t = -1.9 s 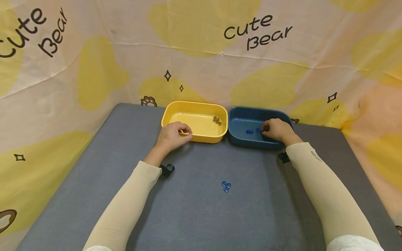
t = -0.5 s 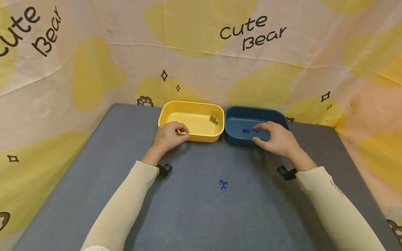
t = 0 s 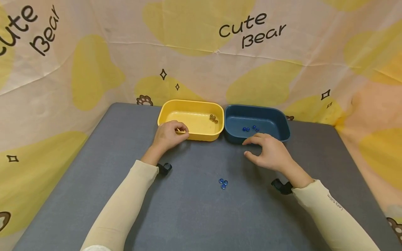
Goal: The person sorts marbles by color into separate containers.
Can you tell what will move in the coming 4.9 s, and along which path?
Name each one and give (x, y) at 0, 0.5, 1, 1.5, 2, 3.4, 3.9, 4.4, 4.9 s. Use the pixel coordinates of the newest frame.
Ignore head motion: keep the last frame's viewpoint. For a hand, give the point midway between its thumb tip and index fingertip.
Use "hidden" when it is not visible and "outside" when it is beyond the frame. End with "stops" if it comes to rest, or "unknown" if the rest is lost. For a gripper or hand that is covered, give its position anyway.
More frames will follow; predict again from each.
blue glass marble: (225, 183) (225, 183) (225, 183) (226, 182) (225, 181) (236, 159) (246, 140) (253, 130) (254, 129)
right hand: (242, 150) (231, 166) (226, 180) (225, 183) (224, 183) (234, 161) (244, 143) (251, 132) (252, 130)

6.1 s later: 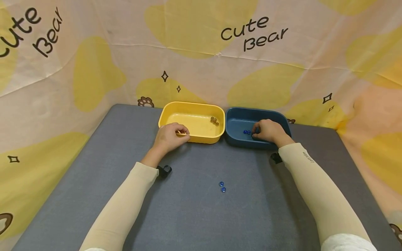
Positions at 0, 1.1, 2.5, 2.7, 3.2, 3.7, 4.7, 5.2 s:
blue glass marble: (221, 184) (221, 184) (221, 184) (221, 184) (222, 184) (223, 184) (232, 160) (243, 136)
right hand: (251, 135) (245, 137) (223, 177) (220, 180) (219, 183) (220, 184) (229, 161) (240, 139)

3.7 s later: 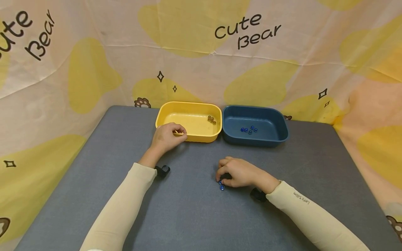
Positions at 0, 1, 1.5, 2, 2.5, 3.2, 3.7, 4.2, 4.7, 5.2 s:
blue glass marble: (220, 182) (228, 158) (238, 134) (242, 121) (247, 120) (245, 123) (243, 124) (240, 123) (235, 121) (235, 121)
right hand: (218, 182) (226, 159) (236, 137) (241, 122) (244, 123) (243, 126) (242, 126) (243, 123) (242, 135) (231, 166)

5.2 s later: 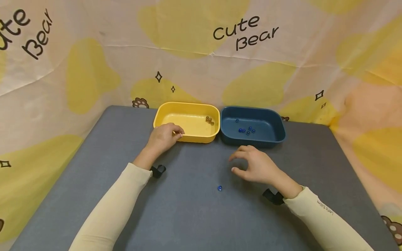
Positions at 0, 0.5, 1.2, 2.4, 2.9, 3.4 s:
blue glass marble: (220, 188) (220, 188) (220, 188) (230, 137) (234, 123) (235, 126)
right hand: (229, 166) (219, 186) (217, 187) (229, 139) (231, 126) (231, 128)

